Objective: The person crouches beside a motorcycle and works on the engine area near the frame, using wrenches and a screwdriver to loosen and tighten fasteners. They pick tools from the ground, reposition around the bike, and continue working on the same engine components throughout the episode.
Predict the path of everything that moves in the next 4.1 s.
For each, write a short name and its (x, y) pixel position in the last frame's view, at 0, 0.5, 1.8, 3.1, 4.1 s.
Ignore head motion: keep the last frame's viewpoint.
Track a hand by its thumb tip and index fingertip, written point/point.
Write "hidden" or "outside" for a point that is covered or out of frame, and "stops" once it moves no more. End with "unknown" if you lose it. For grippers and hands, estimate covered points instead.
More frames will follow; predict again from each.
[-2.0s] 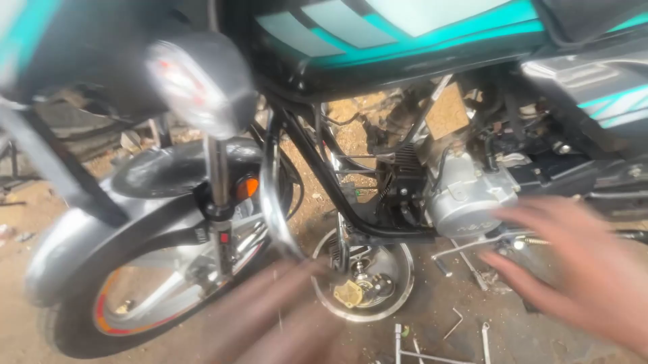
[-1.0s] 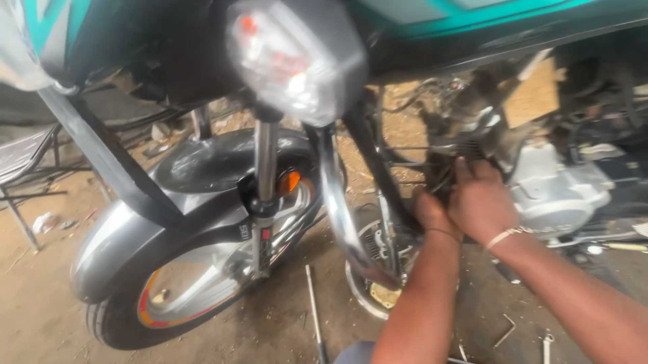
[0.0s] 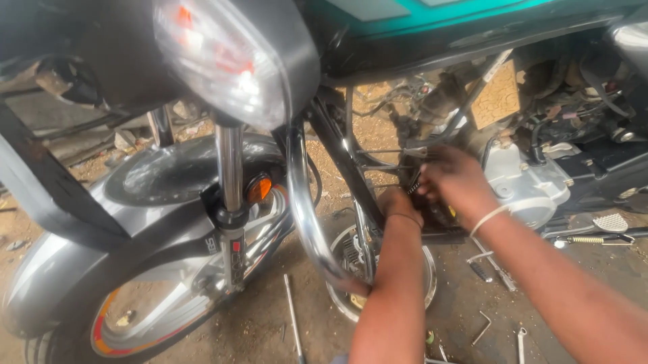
left hand: (395, 189)/(403, 186) (395, 175)/(400, 163) (411, 191)/(410, 197) (394, 176)/(398, 184) (407, 151)/(400, 152)
right hand: (425, 171)/(425, 154) (422, 132)/(420, 133) (423, 183)/(426, 173) (417, 188)/(427, 176) (411, 181)/(419, 166)

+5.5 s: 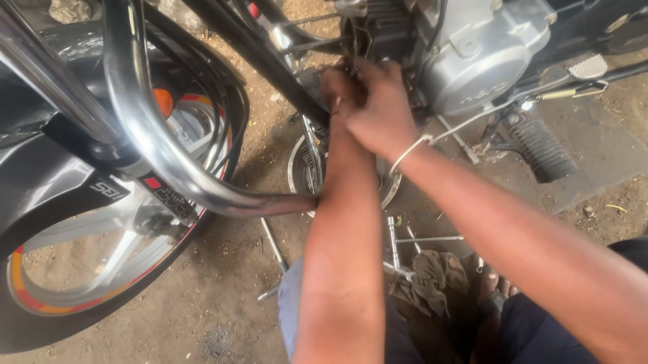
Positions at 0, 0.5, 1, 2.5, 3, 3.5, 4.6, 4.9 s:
metal timing chain: (353, 56) (342, 65) hidden (330, 62) (329, 65) (325, 70) (336, 43) (336, 43)
left hand: (357, 59)/(356, 63) (350, 71)/(329, 82) (348, 130)/(373, 122) (325, 45)/(319, 37) (329, 49)/(327, 51) (324, 48)/(325, 52) (247, 44)/(260, 41) (246, 39)/(260, 42)
right hand: (346, 96)/(359, 57) (321, 91)/(342, 68) (319, 99)/(339, 73) unknown

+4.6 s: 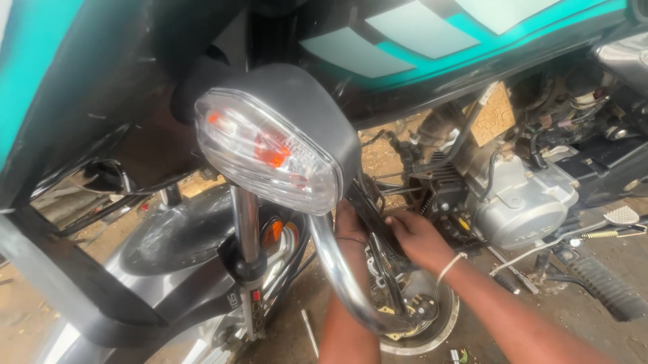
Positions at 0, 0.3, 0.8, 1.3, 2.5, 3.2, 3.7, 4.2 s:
left hand: (353, 188)/(361, 186) (353, 186)/(362, 187) (360, 192)/(372, 193) (353, 234)/(361, 233) (412, 277)/(404, 284) (449, 233)/(440, 230) (450, 216)/(456, 221) (458, 233)/(457, 230)
right hand: (393, 219)/(386, 216) (402, 230)/(399, 234) (406, 209)/(401, 194) (412, 223)/(400, 221) (451, 342)/(455, 349) outside outside outside

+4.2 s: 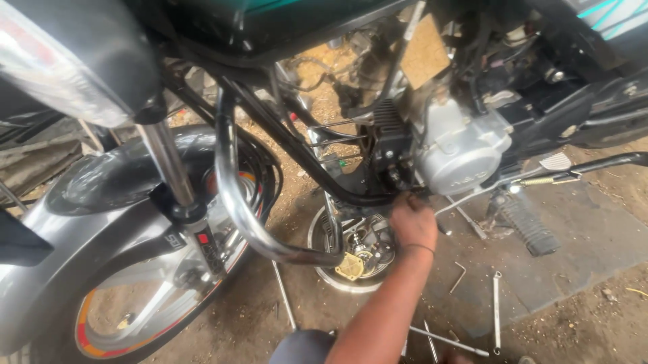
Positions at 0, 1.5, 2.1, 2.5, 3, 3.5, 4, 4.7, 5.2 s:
left hand: (411, 195)/(412, 192) (397, 196)/(401, 182) (401, 200)/(408, 186) (409, 187)/(415, 186) (429, 164)/(420, 156) (463, 154)/(458, 152) (487, 169)/(480, 136) (444, 193)/(447, 187) (477, 198)/(447, 181)
right hand: (438, 350)/(440, 345) (410, 210)/(411, 191) (412, 214)/(413, 197) (431, 215)/(448, 196) (431, 223)/(437, 202) (460, 336)/(457, 325) outside (478, 318)/(488, 301) (463, 283)/(474, 280)

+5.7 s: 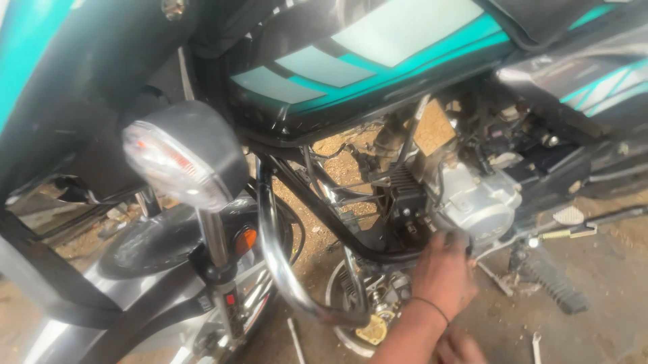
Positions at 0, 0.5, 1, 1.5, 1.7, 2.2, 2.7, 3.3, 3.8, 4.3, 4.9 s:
left hand: (478, 265)/(455, 230) (411, 247)/(413, 232) (408, 228)/(409, 218) (413, 225)/(410, 217) (416, 227)/(410, 218) (413, 228)/(407, 216) (409, 230)/(406, 217) (418, 227)/(415, 218) (409, 215)/(416, 215) (405, 214)/(420, 213) (413, 211)/(434, 206)
right hand: (446, 352)/(445, 340) (408, 234)/(407, 221) (411, 234)/(412, 224) (411, 236)/(407, 228) (412, 237)/(411, 225) (408, 240)/(405, 227) (407, 243)/(407, 227) (409, 234)/(404, 228) (410, 210)/(397, 226) (410, 205)/(402, 212) (418, 208)/(415, 219)

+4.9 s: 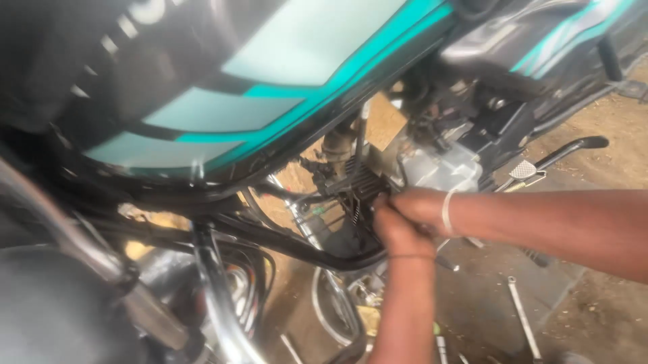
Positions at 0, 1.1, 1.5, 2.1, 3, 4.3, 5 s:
metal timing chain: (357, 209) (357, 209) (357, 209) (343, 228) (324, 242) (314, 239) (314, 233)
left hand: (379, 197)/(399, 187) (311, 315)/(313, 295) (329, 238)/(332, 230) (340, 249)/(336, 245) (313, 221)/(322, 237) (293, 221)/(304, 226) (306, 229)/(303, 248)
right hand: (384, 194)/(383, 205) (437, 345)/(442, 337) (445, 356)/(442, 350) (364, 263)/(364, 247) (361, 223)/(343, 217) (353, 228)/(331, 217) (356, 226)/(332, 210)

